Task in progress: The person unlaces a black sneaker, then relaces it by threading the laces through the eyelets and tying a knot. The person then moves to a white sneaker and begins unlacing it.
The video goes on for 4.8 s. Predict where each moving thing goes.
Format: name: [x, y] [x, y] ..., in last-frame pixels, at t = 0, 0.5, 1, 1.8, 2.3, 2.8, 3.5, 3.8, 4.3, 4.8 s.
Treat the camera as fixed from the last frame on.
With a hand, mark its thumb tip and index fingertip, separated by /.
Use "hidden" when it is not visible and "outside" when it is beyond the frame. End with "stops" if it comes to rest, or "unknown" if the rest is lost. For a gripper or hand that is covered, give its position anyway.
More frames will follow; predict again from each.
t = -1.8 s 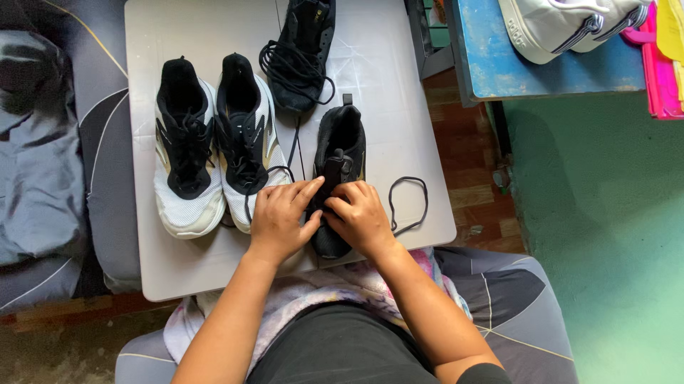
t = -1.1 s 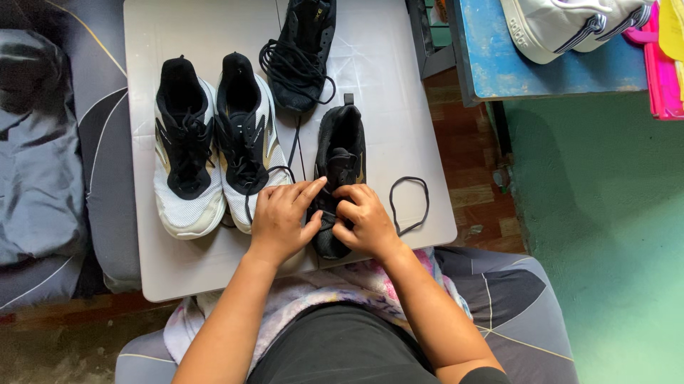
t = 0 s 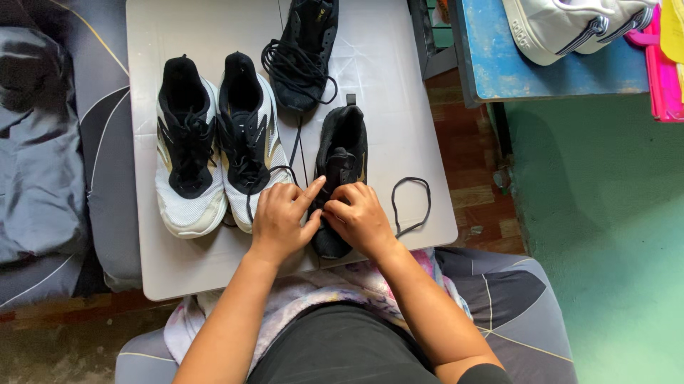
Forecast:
black shoelace: [333, 213] [332, 214] [333, 214] [337, 212] [336, 217] [337, 211] [341, 198] [341, 193] [336, 180] [337, 174]
left hand: [318, 213]/[325, 176] [318, 213]/[323, 177] [316, 212]/[322, 176] [311, 209]/[323, 177] [308, 210]/[325, 186] [313, 211]/[315, 206] [324, 211]/[327, 199] [321, 197]/[331, 188] [294, 174]/[317, 165] [299, 164]/[326, 158]
right hand: [326, 215]/[329, 208] [327, 216]/[331, 210] [328, 217]/[332, 210] [344, 215]/[345, 208] [339, 232]/[342, 221] [346, 223]/[350, 216] [354, 207]/[357, 203] [348, 206]/[350, 200] [354, 203]/[354, 193] [324, 222]/[327, 187]

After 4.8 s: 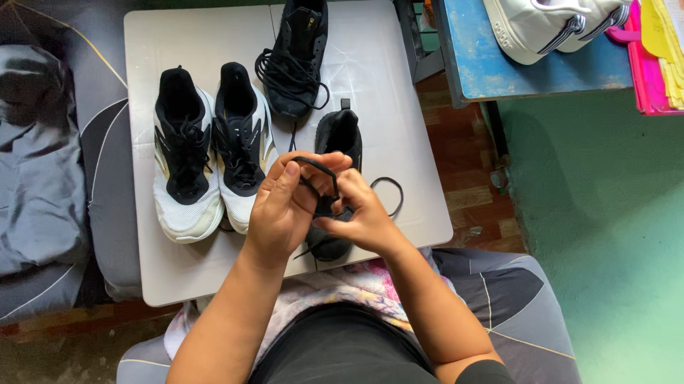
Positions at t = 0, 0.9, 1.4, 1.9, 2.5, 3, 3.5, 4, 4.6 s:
black shoelace: [328, 176] [298, 190] [297, 182] [347, 180] [341, 188] [354, 172] [325, 188] [325, 187] [355, 173]
left hand: [289, 166]/[316, 160] [208, 153]/[230, 143] [198, 156]/[213, 146] [244, 163]/[246, 146] [368, 218]/[347, 164] [320, 189]/[325, 195] [289, 175]/[299, 190] [294, 175]/[304, 189] [320, 188]/[325, 193]
right hand: [318, 223]/[320, 189] [340, 205]/[339, 200] [359, 194]/[358, 187] [367, 186]/[364, 173] [343, 197]/[339, 176] [387, 171]/[386, 156] [350, 202]/[346, 196] [353, 192]/[350, 185] [391, 171]/[396, 156]

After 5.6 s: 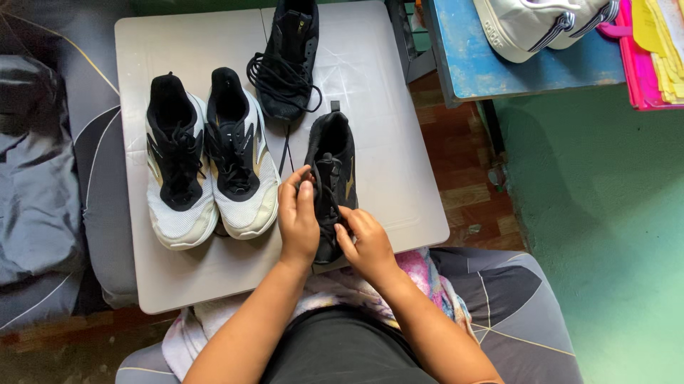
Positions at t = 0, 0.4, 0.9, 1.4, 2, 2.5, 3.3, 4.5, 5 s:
black sneaker: [331, 186] [331, 186] [332, 186] [333, 185] [335, 169] [342, 155] [350, 131] [356, 82] [354, 69]
black shoelace: [325, 205] [330, 206] [328, 205] [329, 203] [332, 184] [339, 168] [347, 145] [357, 95] [356, 81]
left hand: [304, 185]/[307, 171] [323, 198]/[299, 172] [327, 202]/[294, 177] [328, 200]/[306, 175] [330, 181]/[313, 160] [337, 168]/[318, 145] [346, 143]/[326, 123] [352, 92]/[331, 76] [351, 79]/[329, 64]
right hand: [336, 227]/[339, 208] [338, 227]/[343, 207] [336, 225]/[355, 192] [341, 217]/[357, 188] [346, 202]/[359, 174] [351, 188]/[364, 162] [358, 163]/[368, 142] [361, 114]/[374, 95] [358, 99]/[372, 79]

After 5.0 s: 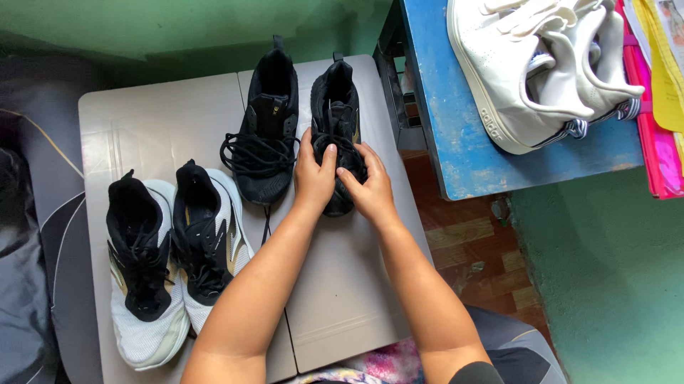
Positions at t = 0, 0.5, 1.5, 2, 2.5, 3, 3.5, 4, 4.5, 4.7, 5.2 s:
left hand: [332, 147]/[308, 128] [327, 143]/[303, 124] [331, 164]/[300, 139] [337, 177]/[317, 147] [330, 182]/[308, 150] [312, 186]/[290, 154] [286, 192]/[259, 158] [257, 198]/[227, 167] [223, 213]/[192, 183] [210, 222]/[179, 193] [189, 236]/[157, 210]
right hand: [340, 171]/[356, 145] [335, 171]/[355, 141] [341, 175]/[365, 142] [348, 175]/[362, 147] [341, 177]/[357, 147] [320, 183]/[336, 149] [295, 188]/[309, 154] [268, 197]/[280, 159] [241, 212]/[250, 173] [231, 222]/[237, 182] [212, 238]/[214, 196]

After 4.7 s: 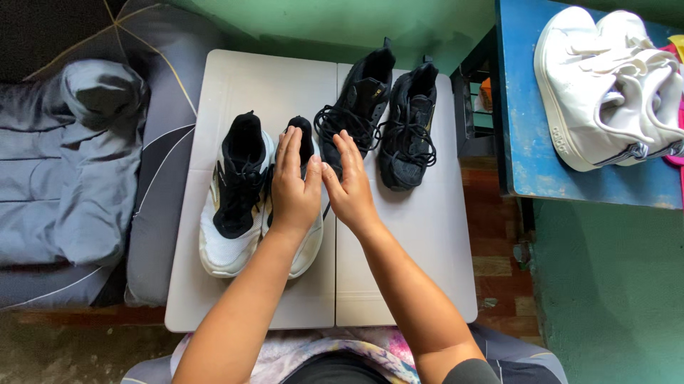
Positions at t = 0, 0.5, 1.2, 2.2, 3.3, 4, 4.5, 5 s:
white and black sneaker: [291, 195] [291, 195] [291, 195] [295, 197] [297, 197] [308, 196] [321, 201] [340, 213]
left hand: [315, 158]/[296, 129] [294, 166]/[275, 139] [273, 181]/[267, 156] [289, 184]/[273, 161] [280, 183]/[271, 160] [290, 184]/[282, 160] [303, 189]/[295, 163] [326, 202]/[320, 176]
right hand: [322, 167]/[336, 136] [303, 176]/[314, 143] [291, 194]/[298, 161] [301, 190]/[310, 160] [315, 187]/[319, 172] [328, 187]/[333, 176] [341, 193]/[347, 186] [362, 206]/[367, 200]

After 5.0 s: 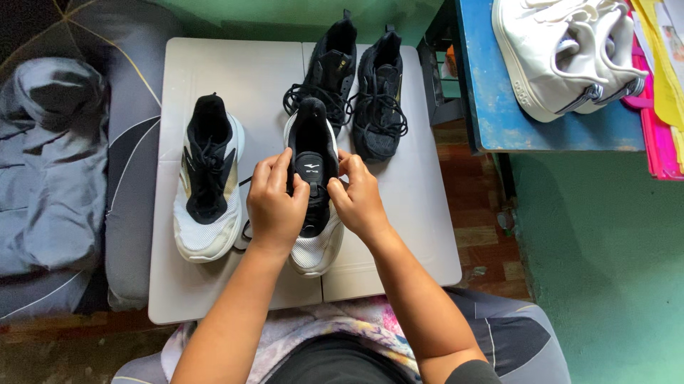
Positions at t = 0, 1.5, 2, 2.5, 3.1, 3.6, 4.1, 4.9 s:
white and black sneaker: [313, 187] [342, 215] stops
left hand: [297, 176]/[287, 150] [332, 206]/[325, 181] [339, 209]/[329, 185] [310, 218]/[318, 197] [318, 221]/[319, 214] [338, 229]/[340, 214] [327, 225]/[324, 204] [354, 227]/[354, 215]
right hand: [334, 178]/[339, 171] [363, 208]/[365, 193] [365, 208]/[369, 202] [359, 208]/[367, 199] [352, 214]/[348, 201] [348, 220]/[350, 203] [350, 218]/[353, 213] [359, 229]/[361, 228]

